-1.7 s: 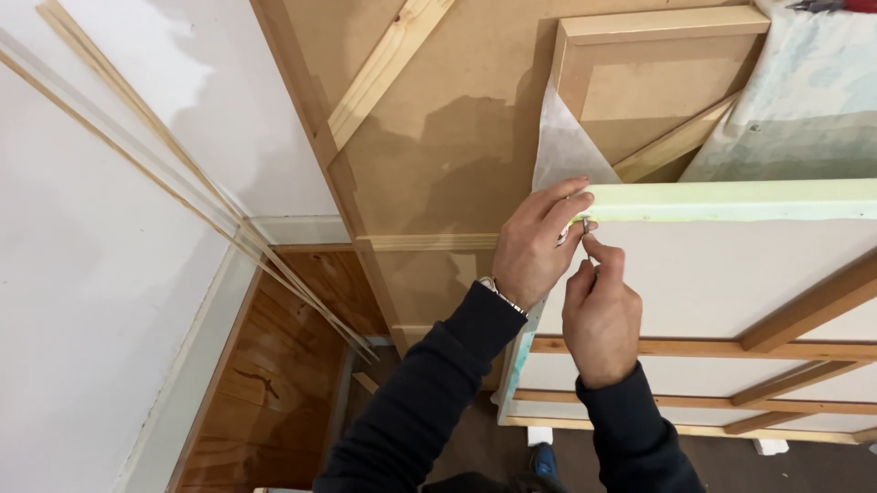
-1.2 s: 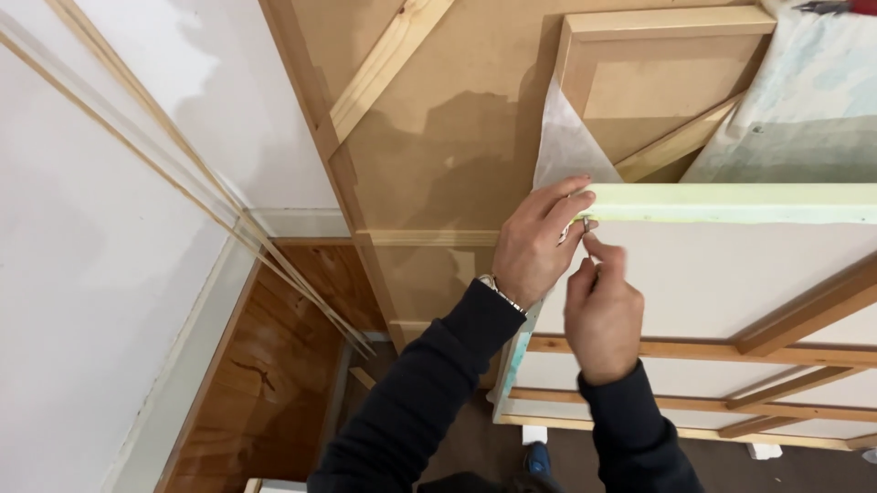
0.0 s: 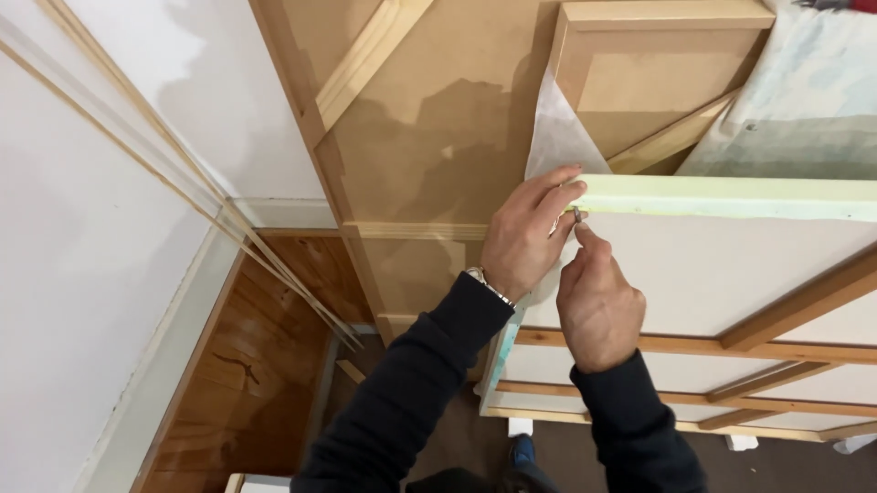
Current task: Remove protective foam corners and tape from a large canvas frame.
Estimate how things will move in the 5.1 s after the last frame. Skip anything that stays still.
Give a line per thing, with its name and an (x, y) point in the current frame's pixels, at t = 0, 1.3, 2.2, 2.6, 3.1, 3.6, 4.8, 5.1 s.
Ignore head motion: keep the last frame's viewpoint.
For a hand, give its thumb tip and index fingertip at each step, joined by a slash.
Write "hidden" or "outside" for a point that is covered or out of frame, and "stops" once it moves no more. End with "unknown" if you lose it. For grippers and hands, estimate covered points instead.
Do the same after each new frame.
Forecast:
small flathead screwdriver: (578, 227) (591, 218) (583, 236) (586, 244) (585, 236) stops
right hand: (581, 249)/(590, 226) (605, 250)/(617, 196) (580, 246)/(593, 220) (579, 248)/(588, 221) (587, 243)/(588, 228) stops

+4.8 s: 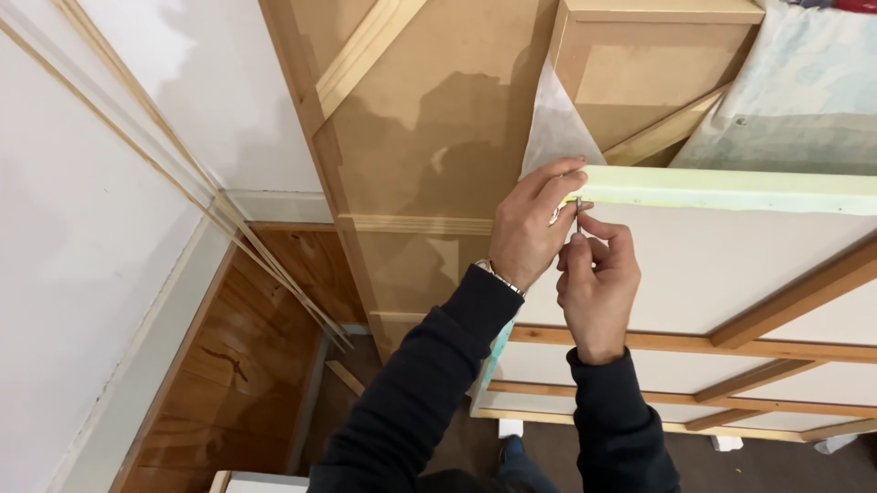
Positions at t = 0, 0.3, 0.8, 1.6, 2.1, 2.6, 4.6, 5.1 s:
red-handled pliers: (839, 4) (839, 4) (839, 4) (839, 4) (839, 4) (839, 4) (839, 4) (863, 15)
left hand: (572, 200)/(580, 175) (573, 201)/(583, 177) (574, 205)/(585, 182) (572, 208)/(584, 182) (576, 208)/(584, 179) (573, 214)/(580, 187) (572, 225)/(587, 195) (575, 222)/(588, 193)
right hand: (577, 237)/(581, 223) (578, 239)/(580, 226) (581, 239)/(584, 228) (580, 235)/(585, 228) (586, 192)/(570, 233) (579, 200)/(567, 225) unknown

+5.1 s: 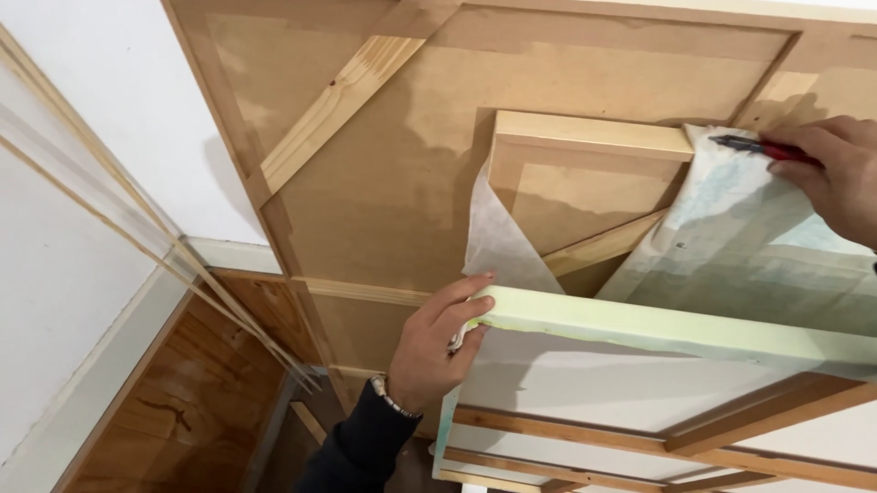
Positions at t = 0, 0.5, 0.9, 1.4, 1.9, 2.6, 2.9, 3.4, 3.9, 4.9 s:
red-handled pliers: (771, 149) (741, 325) (503, 368) (481, 350) (463, 350) (477, 356) (478, 356) (485, 352) (485, 371) (482, 346)
right hand: (770, 169)/(772, 136) (692, 344)/(695, 330) (506, 364)/(508, 351) (497, 352)/(508, 328) (487, 349)/(505, 317) (482, 329)/(494, 343) (478, 335)/(485, 345) (467, 343)/(503, 341) (501, 343)/(489, 362) (490, 319)/(476, 350)

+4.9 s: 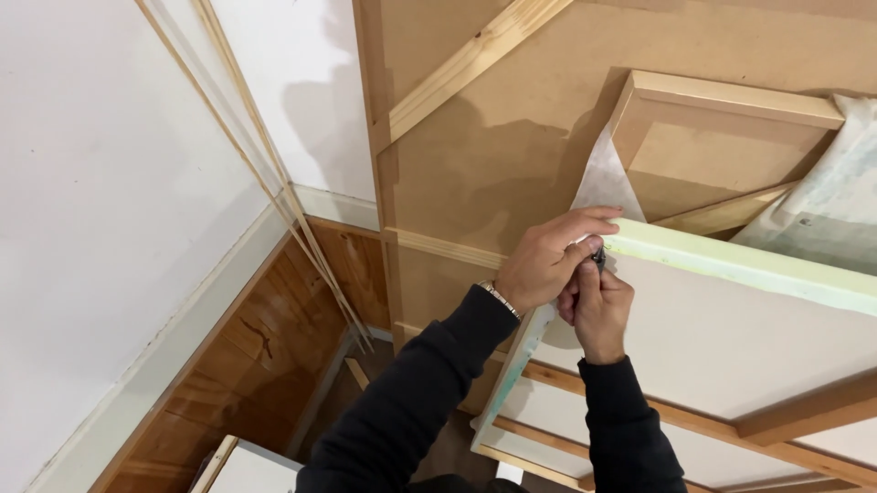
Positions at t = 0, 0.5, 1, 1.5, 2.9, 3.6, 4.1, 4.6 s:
red-handled pliers: (598, 266) (598, 264) (585, 283) (601, 263) (696, 488) hidden hidden hidden
left hand: (597, 238)/(612, 227) (596, 237)/(612, 226) (596, 238)/(612, 227) (598, 236)/(615, 226) (584, 254)/(622, 231) (563, 254)/(620, 232) (595, 259)/(626, 236) (620, 247)/(611, 231)
right hand: (589, 260)/(571, 289) (589, 261)/(571, 289) (599, 260)/(565, 291) (588, 261)/(572, 291) outside/(764, 464) unknown

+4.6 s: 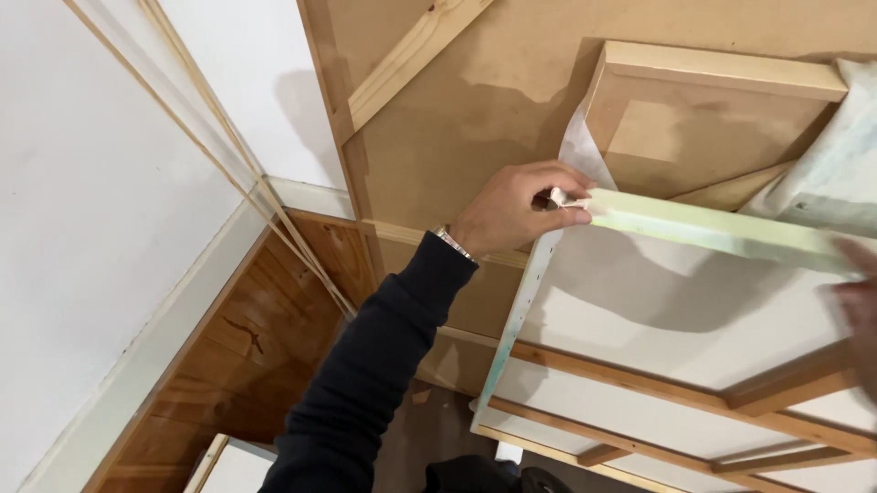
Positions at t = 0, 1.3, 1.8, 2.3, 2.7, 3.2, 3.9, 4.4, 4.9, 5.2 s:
small flathead screwdriver: hidden (598, 227) (582, 222) (577, 239) (608, 262) (606, 244) (610, 249) (606, 243) (599, 226) (583, 217)
left hand: (584, 216)/(576, 200) (580, 218)/(581, 159) (585, 179)/(558, 163) (588, 173)/(571, 165) (583, 174)/(568, 167) (579, 180)/(564, 173) (581, 182)/(564, 175) (565, 210)/(563, 174) (580, 193)/(567, 165) (582, 180)/(569, 170)
right hand: (794, 295)/(795, 254) (614, 252)/(603, 233) (607, 254)/(590, 222) (601, 270)/(587, 241) (636, 272)/(578, 239) (637, 269)/(624, 260) (635, 277)/(630, 276) (618, 261)/(626, 253) (607, 235)/(621, 224) (599, 240)/(606, 232)

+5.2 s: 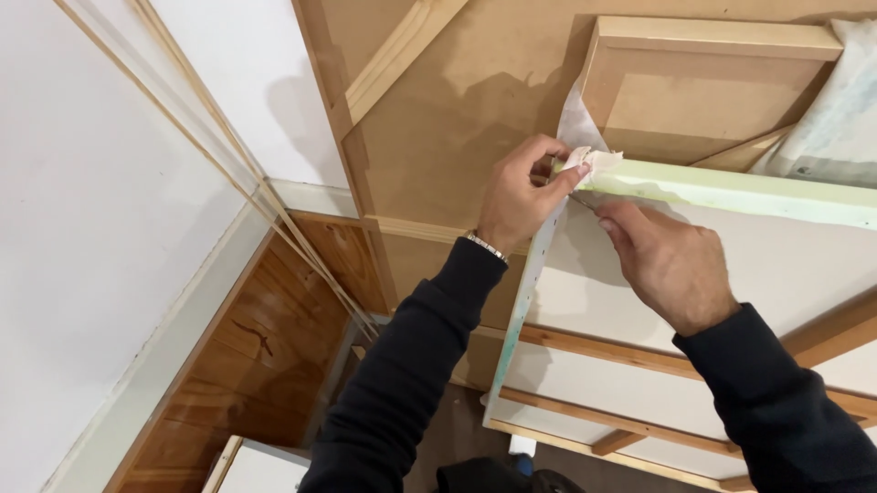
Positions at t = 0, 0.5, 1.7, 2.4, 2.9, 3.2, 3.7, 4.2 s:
small flathead screwdriver: (586, 205) (580, 196) (576, 189) stops
left hand: (584, 168)/(571, 159) (591, 167)/(580, 142) (577, 187)/(570, 167) (572, 192)/(552, 141) (579, 190)/(565, 145) (575, 189)/(564, 144) stops
right hand: (603, 228)/(610, 220) (595, 232)/(591, 206) (615, 233)/(599, 207) (610, 233)/(593, 204) (608, 229)/(596, 201) (609, 230)/(593, 202) (604, 227)/(587, 201) (590, 226)/(589, 221)

